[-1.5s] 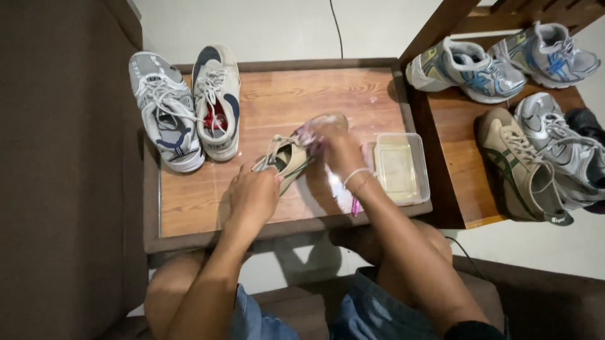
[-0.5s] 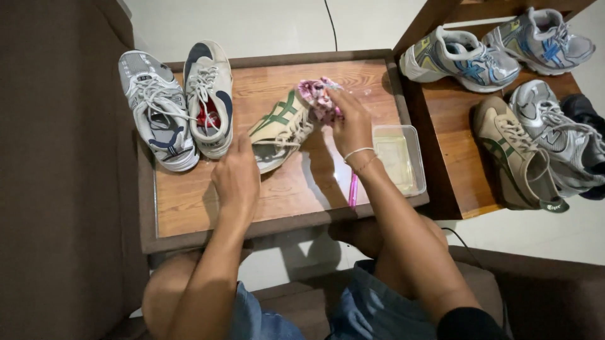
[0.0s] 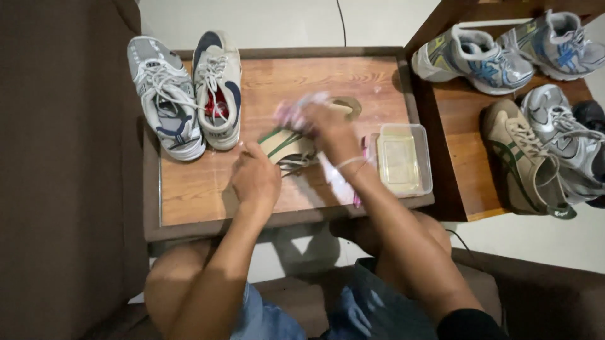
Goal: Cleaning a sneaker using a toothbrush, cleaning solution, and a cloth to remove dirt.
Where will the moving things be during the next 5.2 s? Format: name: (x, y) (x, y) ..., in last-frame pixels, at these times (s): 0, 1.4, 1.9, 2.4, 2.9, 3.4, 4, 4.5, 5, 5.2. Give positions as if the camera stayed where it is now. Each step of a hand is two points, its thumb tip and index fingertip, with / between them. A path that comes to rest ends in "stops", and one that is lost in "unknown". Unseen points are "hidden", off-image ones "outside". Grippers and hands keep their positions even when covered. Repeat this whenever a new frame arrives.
pink patterned cloth: (302, 112) (324, 100) (315, 116) (304, 128) (281, 134) (333, 99) (318, 118) (283, 144) (285, 136) (325, 102)
left hand: (273, 169)/(251, 150) (275, 170)/(243, 145) (274, 170)/(244, 145) (271, 171)/(241, 143) (273, 175)/(255, 163) (281, 171)/(250, 155) (278, 171)/(251, 155) (279, 174)/(261, 168) (278, 176)/(259, 162) (278, 176)/(252, 155)
right hand: (307, 125)/(297, 116) (321, 122)/(312, 107) (306, 142)/(293, 128) (294, 148)/(279, 137) (282, 154)/(270, 142) (334, 117)/(321, 103) (309, 142)/(296, 130) (284, 160)/(272, 155) (303, 148)/(286, 143) (326, 124)/(314, 114)

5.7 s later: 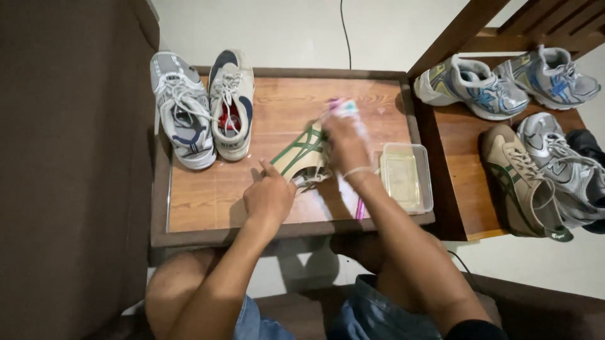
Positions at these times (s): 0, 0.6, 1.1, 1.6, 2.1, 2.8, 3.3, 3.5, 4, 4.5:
pink patterned cloth: (344, 115) (283, 153) (300, 126) (325, 117) (332, 113) (299, 139) (280, 153) (331, 116) (356, 114) (324, 115)
left hand: (288, 183)/(261, 162) (277, 183)/(269, 194) (282, 176)/(273, 190) (286, 184)/(277, 196) (284, 181)/(273, 192) (286, 182)/(274, 196) (284, 191)/(274, 203) (291, 192)/(276, 201) (289, 187)/(277, 199) (288, 186)/(275, 196)
right hand: (324, 136)/(311, 123) (285, 170)/(274, 161) (306, 142)/(294, 131) (321, 135)/(309, 129) (329, 134)/(317, 122) (315, 150)/(302, 140) (288, 163)/(278, 156) (323, 138)/(311, 126) (340, 137)/(331, 120) (320, 136)/(308, 122)

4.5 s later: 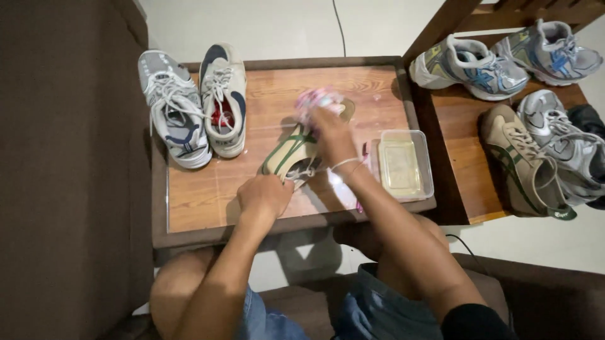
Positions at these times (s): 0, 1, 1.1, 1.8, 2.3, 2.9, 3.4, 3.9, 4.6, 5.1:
pink patterned cloth: (320, 104) (292, 124) (307, 114) (303, 118) (279, 141) (282, 138) (318, 104) (325, 97) (270, 149) (275, 148)
right hand: (317, 126)/(303, 113) (301, 151)/(287, 137) (305, 146)/(293, 135) (311, 139)/(301, 133) (292, 157)/(276, 150) (297, 148)/(281, 141) (319, 125)/(312, 119) (327, 124)/(313, 115) (293, 161)/(273, 155) (294, 157)/(275, 150)

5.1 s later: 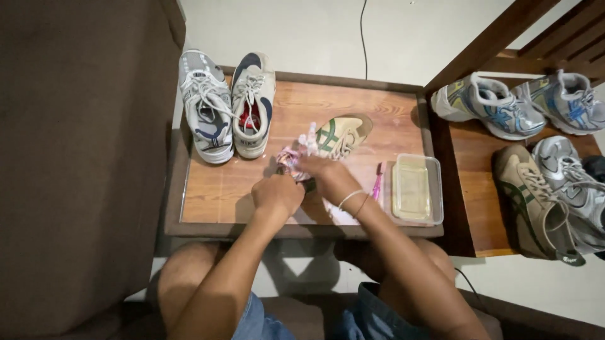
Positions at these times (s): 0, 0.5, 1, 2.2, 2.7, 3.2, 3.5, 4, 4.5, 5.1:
pink patterned cloth: (300, 157) (307, 144) (335, 125) (306, 151) (306, 152) (325, 122) (305, 156) (297, 165) (313, 143) (350, 111)
left hand: (300, 184)/(287, 193) (303, 187)/(291, 197) (304, 189)/(292, 197) (305, 191)/(291, 202) (306, 192)/(294, 204) (309, 196)/(298, 209) (304, 192)/(295, 205) (304, 197)/(296, 211) (309, 197)/(299, 209) (307, 191)/(293, 204)
right hand: (316, 168)/(299, 158) (327, 153)/(314, 143) (346, 142)/(338, 131) (315, 166)/(300, 157) (327, 158)/(311, 152) (325, 159)/(315, 145) (315, 173)/(301, 169) (314, 175)/(295, 174) (325, 155)/(314, 148) (348, 136)/(334, 122)

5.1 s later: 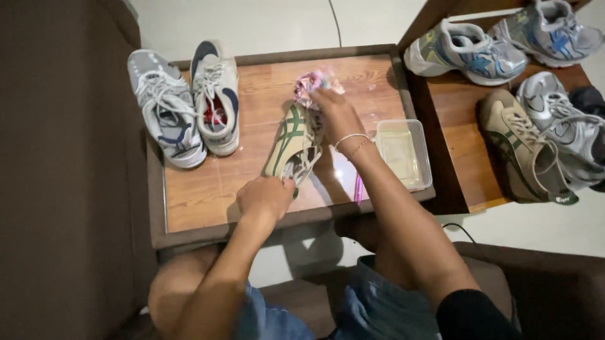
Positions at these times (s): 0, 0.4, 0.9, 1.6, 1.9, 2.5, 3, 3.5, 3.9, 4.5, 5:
beige sneaker with green stripes: (298, 140) (302, 142) (302, 140) (302, 140) (303, 139) (302, 134) (296, 125) (297, 139) (293, 136) (287, 134) (282, 133)
pink patterned cloth: (316, 87) (310, 87) (290, 114) (284, 126) (284, 150) (277, 154) (343, 91) (281, 133) (280, 132) (273, 148) (271, 142)
left hand: (285, 179)/(275, 194) (290, 182)/(279, 198) (290, 184)/(280, 200) (291, 186)/(282, 203) (287, 188)/(281, 206) (291, 184)/(280, 198) (289, 164)/(288, 170) (280, 166)/(280, 167) (277, 171)/(276, 173) (268, 177)/(269, 183) (264, 175)/(263, 176)
right hand: (319, 114)/(301, 102) (300, 144)/(283, 142) (293, 135)/(285, 131) (299, 143)/(286, 140) (280, 168)/(274, 169) (297, 166)/(275, 164) (363, 95)/(357, 77) (290, 146)/(274, 146) (288, 154)/(280, 150) (295, 163)/(276, 161) (284, 167)/(272, 163)

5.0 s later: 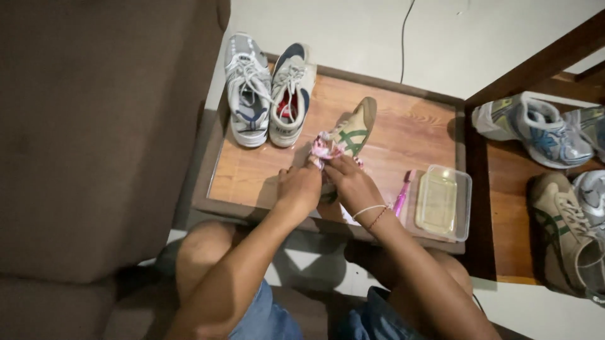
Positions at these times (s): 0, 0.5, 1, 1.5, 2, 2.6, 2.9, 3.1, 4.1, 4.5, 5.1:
pink patterned cloth: (328, 151) (383, 109) (355, 130) (362, 130) (341, 145) (339, 139) (351, 131) (355, 129) (334, 158) (333, 172) (375, 128)
left hand: (315, 178)/(312, 179) (321, 195)/(314, 180) (324, 184)/(316, 180) (321, 188)/(315, 180) (325, 183)/(316, 181) (329, 185)/(316, 178) (333, 185)/(317, 181) (332, 186)/(318, 181) (327, 188)/(318, 185) stops
right hand: (332, 177)/(323, 170) (378, 131)/(373, 122) (355, 148)/(348, 145) (362, 153)/(354, 145) (349, 164)/(336, 162) (356, 152)/(342, 147) (356, 150)/(346, 149) (368, 175)/(346, 147) (353, 175)/(335, 161) (351, 187)/(329, 175) (382, 150)/(367, 129)

